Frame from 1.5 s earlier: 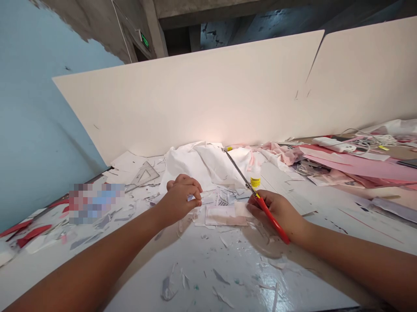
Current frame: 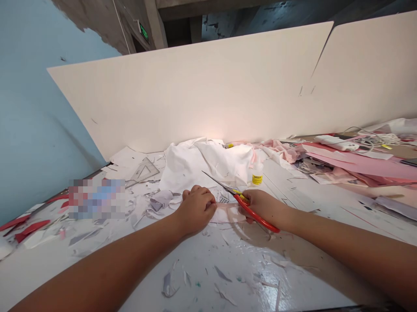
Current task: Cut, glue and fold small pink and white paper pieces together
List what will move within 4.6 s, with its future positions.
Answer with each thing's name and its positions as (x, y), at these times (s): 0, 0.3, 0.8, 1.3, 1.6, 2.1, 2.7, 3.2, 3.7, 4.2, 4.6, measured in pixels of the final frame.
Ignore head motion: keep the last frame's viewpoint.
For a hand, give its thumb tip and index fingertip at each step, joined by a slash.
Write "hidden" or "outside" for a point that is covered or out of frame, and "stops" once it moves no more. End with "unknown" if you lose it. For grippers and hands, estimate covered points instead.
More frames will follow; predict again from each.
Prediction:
red and yellow handled scissors: (239, 198) (238, 200) (237, 200) (241, 198) (240, 199) (239, 199) (238, 199) (244, 196) (253, 195) stops
glue bottle with yellow label: (257, 175) (257, 175) (257, 175) (257, 175) (257, 175) (257, 175) (257, 175) (257, 175) (257, 175) (254, 171) (246, 201)
left hand: (214, 204)/(215, 209) (214, 203)/(216, 202) (225, 222)/(233, 222) (227, 224)/(235, 221) (226, 222)/(233, 222) (216, 212)/(225, 213) (222, 216)/(228, 224) (219, 216)/(228, 222) (217, 215)/(228, 222) (216, 214)/(230, 213) (228, 208)/(235, 210)
right hand: (243, 211)/(244, 209) (242, 212)/(245, 210) (239, 209)/(247, 209) (241, 208)/(250, 209) (242, 207)/(250, 208) (237, 207)/(249, 209) (239, 204)/(247, 208) (242, 203)/(252, 206) (261, 186)/(266, 183) (254, 169)/(255, 158) (244, 197)/(242, 188)

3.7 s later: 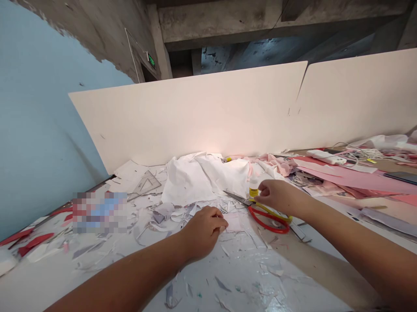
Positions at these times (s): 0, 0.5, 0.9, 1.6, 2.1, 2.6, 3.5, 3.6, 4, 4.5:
glue bottle with yellow label: (253, 187) (249, 183) (243, 212) (260, 218) (261, 226) (257, 219) (253, 201) (256, 196) (259, 173) (247, 162)
small white paper rectangle: (232, 222) (230, 222) (232, 220) (240, 224) (238, 218) (231, 209) (222, 204) (222, 203) (221, 200) (218, 199)
left hand: (217, 226)/(227, 233) (216, 224)/(229, 224) (226, 218)/(233, 220) (231, 219)/(238, 219) (233, 212)/(235, 208) (231, 217)/(230, 213) (224, 203)/(221, 205) (223, 202)/(221, 204) (223, 201)/(217, 197) (210, 193)/(214, 196)
right hand: (257, 197)/(261, 195) (248, 182)/(249, 172) (241, 207)/(239, 200) (253, 211)/(249, 202) (243, 217)/(245, 211) (244, 206)/(245, 205) (247, 202)/(244, 191) (248, 202)/(247, 183) (256, 181)/(256, 167) unknown

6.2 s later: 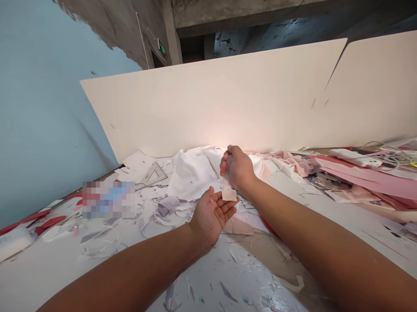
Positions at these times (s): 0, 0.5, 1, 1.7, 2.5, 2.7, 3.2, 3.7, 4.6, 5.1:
glue bottle with yellow label: (229, 167) (229, 166) (229, 165) (232, 159) (227, 162) (230, 161) (234, 162) (234, 161) (229, 170) (223, 165)
right hand: (228, 148)/(227, 158) (229, 148)/(227, 158) (227, 149)/(227, 160) (227, 142)/(233, 143) (228, 141)/(226, 147) (225, 145)/(227, 144) (230, 130)/(234, 150) (229, 140)/(233, 149) (221, 142)/(231, 154) (218, 151)/(222, 149)

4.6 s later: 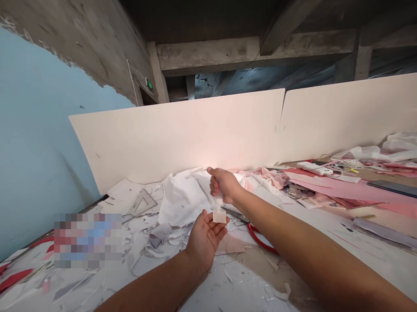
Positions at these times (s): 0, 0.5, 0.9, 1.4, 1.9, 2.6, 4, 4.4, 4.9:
glue bottle with yellow label: (217, 191) (211, 187) (216, 190) (216, 194) (216, 195) (213, 194) (213, 197) stops
right hand: (207, 167)/(217, 177) (206, 175)/(209, 174) (206, 171)/(212, 179) (206, 176)/(214, 180) (202, 186)/(209, 177) (211, 169)/(213, 172) (208, 175)/(213, 188) stops

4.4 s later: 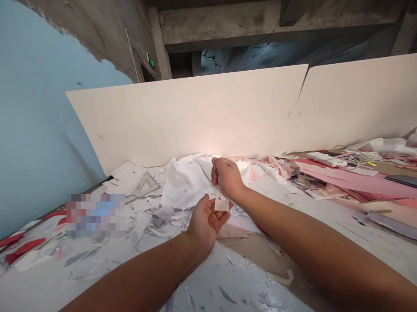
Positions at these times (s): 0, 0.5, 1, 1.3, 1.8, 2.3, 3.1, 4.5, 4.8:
glue bottle with yellow label: (218, 184) (216, 184) (215, 184) (218, 182) (218, 182) (218, 183) (215, 169) (214, 175) (216, 174)
right hand: (213, 159)/(218, 172) (211, 161)/(217, 175) (210, 161)/(217, 174) (214, 159)/(219, 172) (212, 162)/(219, 173) (212, 163)/(219, 173) (214, 164)/(212, 156) (209, 174)/(211, 166) (210, 168)/(215, 162)

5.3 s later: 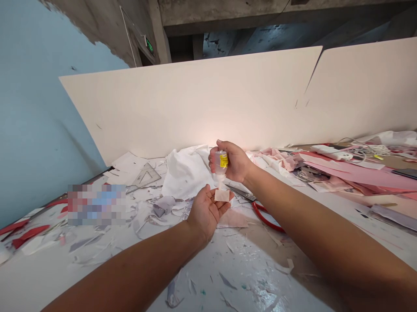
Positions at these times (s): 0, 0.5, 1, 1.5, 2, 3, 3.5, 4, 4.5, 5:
right hand: (216, 143)/(216, 152) (218, 144)/(220, 157) (214, 140)/(214, 148) (215, 146)/(219, 154) (216, 147)/(220, 160) (213, 150)/(217, 162) (212, 153)/(217, 164) (209, 155)/(215, 166) (207, 157)/(214, 167) (207, 157)/(217, 164)

